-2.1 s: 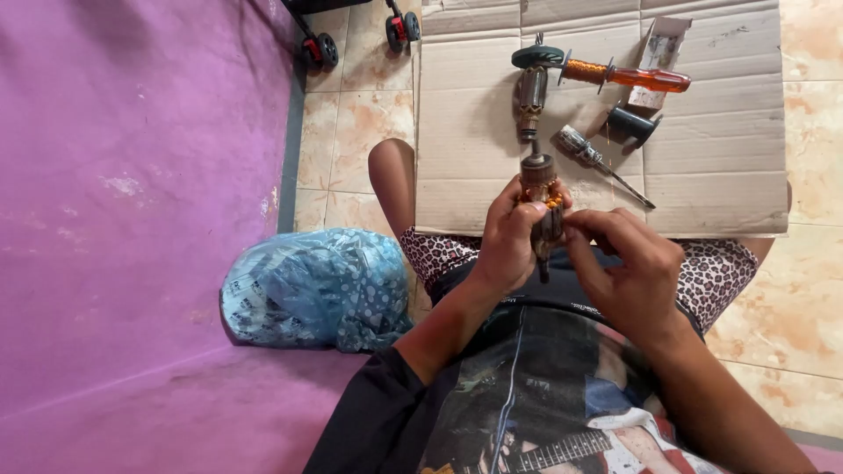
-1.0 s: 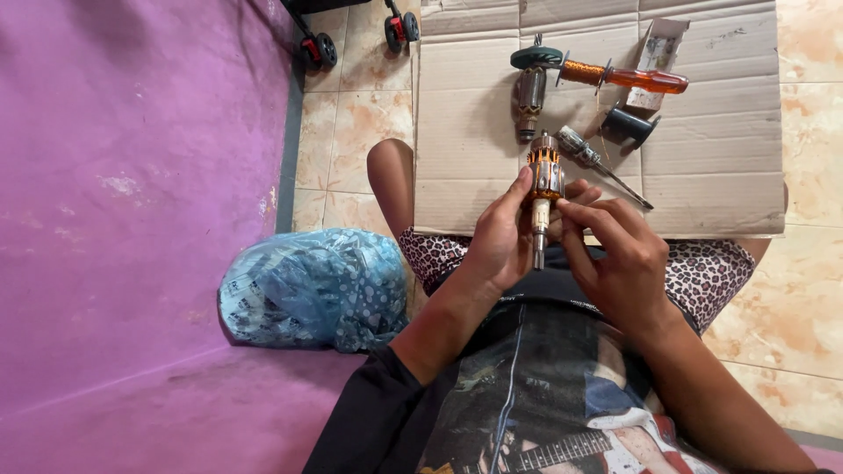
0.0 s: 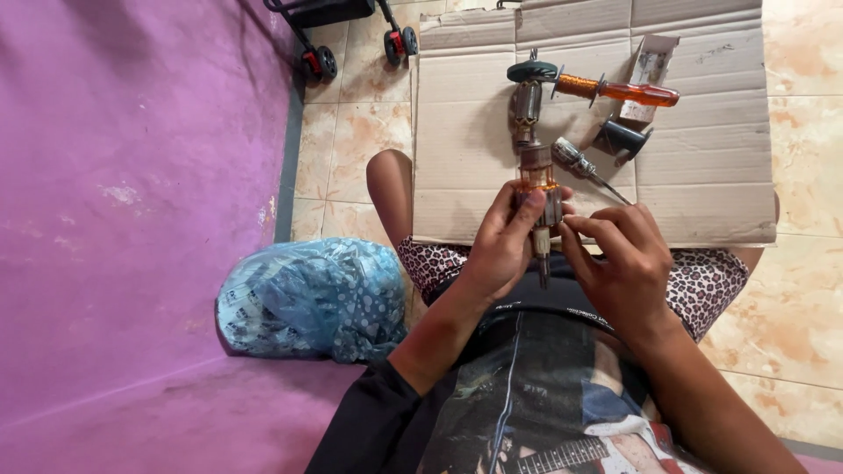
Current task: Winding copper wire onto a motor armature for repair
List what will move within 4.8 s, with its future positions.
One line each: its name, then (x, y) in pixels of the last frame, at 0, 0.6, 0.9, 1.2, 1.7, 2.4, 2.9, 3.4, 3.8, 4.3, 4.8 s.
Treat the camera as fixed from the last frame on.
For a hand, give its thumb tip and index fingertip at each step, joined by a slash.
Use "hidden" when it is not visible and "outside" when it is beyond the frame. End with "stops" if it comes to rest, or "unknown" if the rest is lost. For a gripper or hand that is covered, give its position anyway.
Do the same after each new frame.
copper-wound motor armature: (540, 201) (540, 210) (535, 221) (534, 222) (537, 219) (544, 219) (544, 224) (546, 217) (539, 212) (529, 193) (528, 190)
thin copper wire strand: hidden hidden hidden (599, 173) (601, 124) (599, 125) (600, 122) (605, 125) (600, 134) (602, 148) (600, 148)
left hand: (533, 191)/(544, 186) (542, 244)/(547, 183) (538, 259)/(552, 199) (545, 256)/(547, 187) (550, 259)/(549, 190) (559, 259)/(549, 191) (560, 259)/(548, 201) (565, 248)/(559, 193) (558, 240)/(550, 189) (542, 204)/(537, 166) (520, 186)/(530, 158)
right hand: (565, 217)/(570, 220) (560, 232)/(557, 233) (552, 239)/(556, 239) (556, 240)/(556, 238) (564, 228)/(577, 223) (563, 228)/(572, 226) (570, 228)/(582, 226) (577, 217)/(587, 217) (572, 220)/(588, 212) (567, 220)/(561, 217) (561, 216)/(553, 216)

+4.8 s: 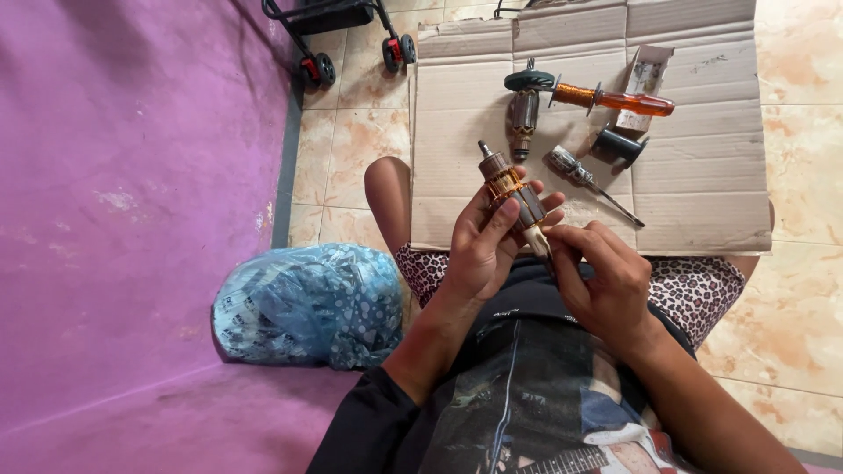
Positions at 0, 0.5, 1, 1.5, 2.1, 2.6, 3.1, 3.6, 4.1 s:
copper-wound motor armature: (519, 204) (522, 208) (529, 221) (532, 225) (536, 241) (529, 242) (518, 235) (526, 218) (519, 208)
left hand: (512, 200)/(521, 172) (498, 201)/(527, 183) (512, 207)/(546, 192) (534, 219)/(549, 210) (525, 215)/(551, 233) (540, 277)/(550, 199) (516, 259)/(531, 187) (506, 228)/(515, 180) (499, 203)/(513, 176)
right hand: (552, 231)/(544, 232) (555, 237)/(555, 234) (550, 242)/(561, 240) (546, 245)/(550, 243) (551, 247)/(560, 247) (560, 244)/(577, 239) (553, 247)/(551, 244) (551, 241)/(545, 239) (547, 243)/(541, 238)

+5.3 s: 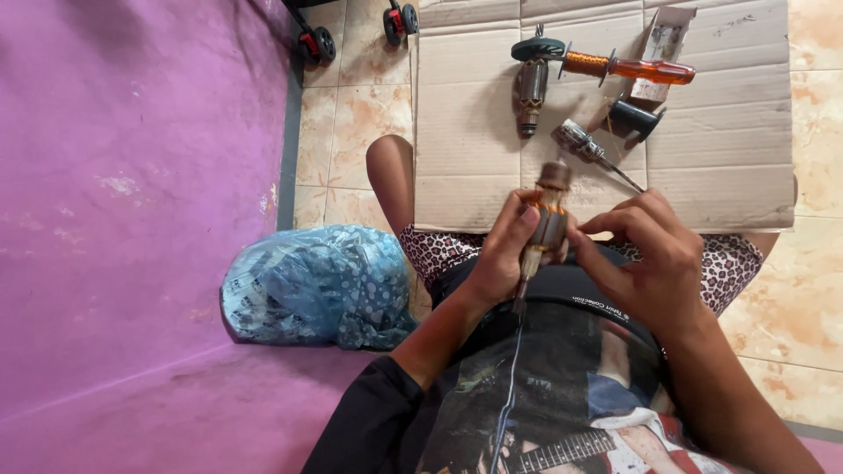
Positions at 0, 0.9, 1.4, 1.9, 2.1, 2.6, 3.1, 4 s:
copper-wound motor armature: (545, 225) (541, 228) (548, 240) (555, 237) (558, 237) (556, 235) (553, 236) (542, 222)
thin copper wire strand: (606, 129) (613, 138) (614, 146) (608, 143) (607, 141) (606, 141) (608, 143) (612, 155)
left hand: (531, 210)/(549, 199) (538, 260)/(547, 210) (532, 273)/(561, 215) (531, 258)/(574, 211) (533, 255)/(579, 215) (536, 262)/(576, 211) (533, 259)/(574, 212) (538, 234)/(541, 187)
right hand: (575, 234)/(590, 230) (572, 241)/(586, 230) (579, 237)/(588, 229) (587, 230)/(608, 219) (590, 228)/(608, 218) (587, 226)/(604, 217) (584, 228)/(601, 219) (583, 227)/(589, 217)

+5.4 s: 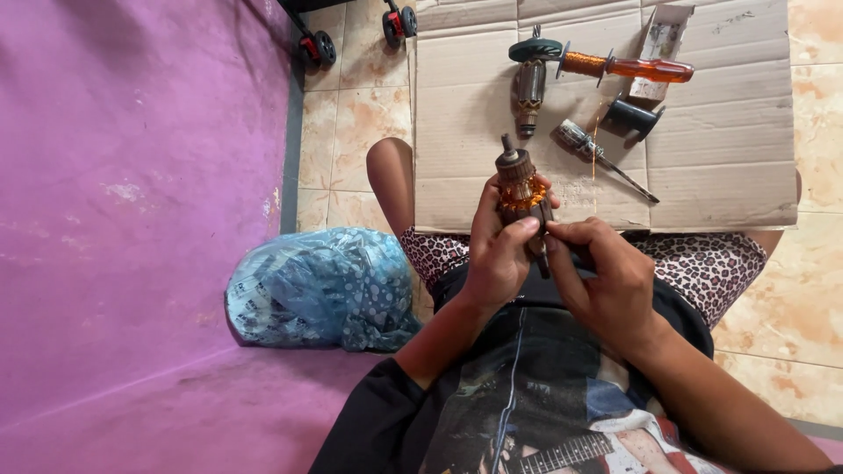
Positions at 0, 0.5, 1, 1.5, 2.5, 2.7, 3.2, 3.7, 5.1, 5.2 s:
copper-wound motor armature: (524, 201) (524, 201) (524, 211) (531, 224) (546, 238) (542, 241) (524, 242) (519, 242) (544, 146) (543, 148)
left hand: (534, 218)/(530, 170) (505, 196)/(526, 166) (492, 194)/(532, 192) (514, 199)/(546, 198) (533, 221)/(568, 200) (531, 237)/(561, 206) (515, 234)/(544, 207) (520, 245)/(537, 206) (518, 137)/(547, 94) (518, 142)/(548, 98)
right hand: (548, 233)/(547, 228) (540, 234)/(539, 229) (553, 229)/(557, 226) (555, 240)/(567, 230) (567, 229)/(576, 223) (565, 230)/(572, 219) (549, 233)/(549, 230) (536, 260)/(549, 257) (576, 182)/(592, 182) (578, 178)/(592, 172)

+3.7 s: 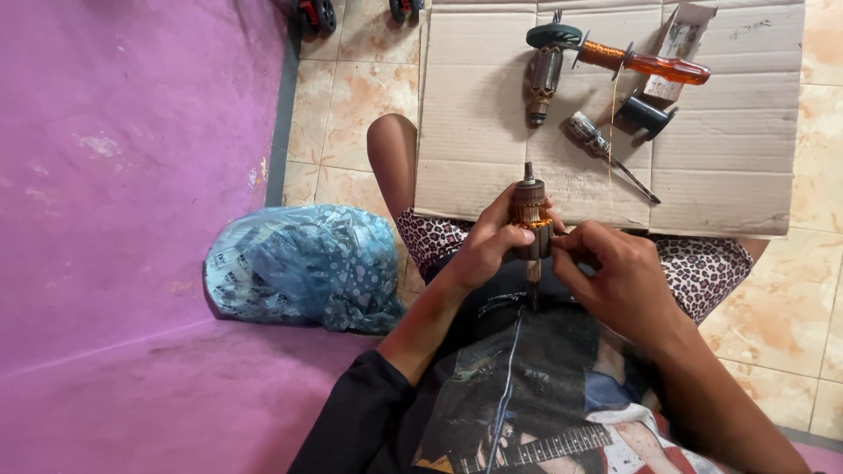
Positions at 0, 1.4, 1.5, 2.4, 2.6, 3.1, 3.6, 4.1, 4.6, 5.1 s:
copper-wound motor armature: (532, 233) (572, 135) (570, 136) (569, 139) (570, 119) (571, 105) (562, 98) (550, 95) (549, 104) (552, 104)
thin copper wire strand: (610, 151) hidden hidden hidden hidden hidden hidden (605, 53) stops
left hand: (535, 236)/(554, 197) (546, 123)/(580, 80) (545, 127)/(580, 85) (555, 129)/(588, 113) (576, 129)/(592, 104) (564, 85)/(587, 57) (547, 77)/(570, 60) (532, 76)/(559, 52) (554, 89)/(564, 74) (540, 82)/(565, 70)
right hand: (549, 252)/(562, 250) (605, 174)/(622, 175) (607, 170)/(623, 165) (610, 136)/(623, 127) (606, 125)/(622, 115) (614, 113)/(618, 104) (593, 117)/(588, 109) (575, 127)/(573, 121) (570, 129)/(563, 125) (562, 138)/(565, 125)

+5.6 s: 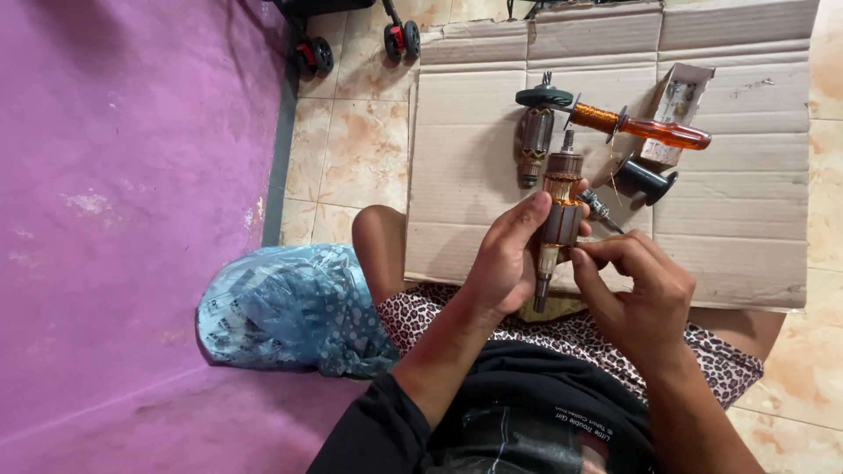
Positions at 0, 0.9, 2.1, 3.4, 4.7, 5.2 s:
copper-wound motor armature: (558, 220) (564, 234) (563, 231) (545, 224) (556, 239) (570, 240)
thin copper wire strand: (613, 178) (621, 172) (626, 185) (616, 174) (625, 164) (621, 173)
left hand: (541, 200)/(582, 184) (562, 222)/(583, 203) (559, 219)/(581, 204) (514, 190)/(567, 188) (564, 251)/(562, 221) (561, 241)/(576, 221)
right hand: (578, 254)/(585, 256) (589, 246)/(597, 237) (598, 240)/(603, 231) (561, 254)/(567, 256) (590, 244)/(601, 236) (595, 240)/(608, 233)

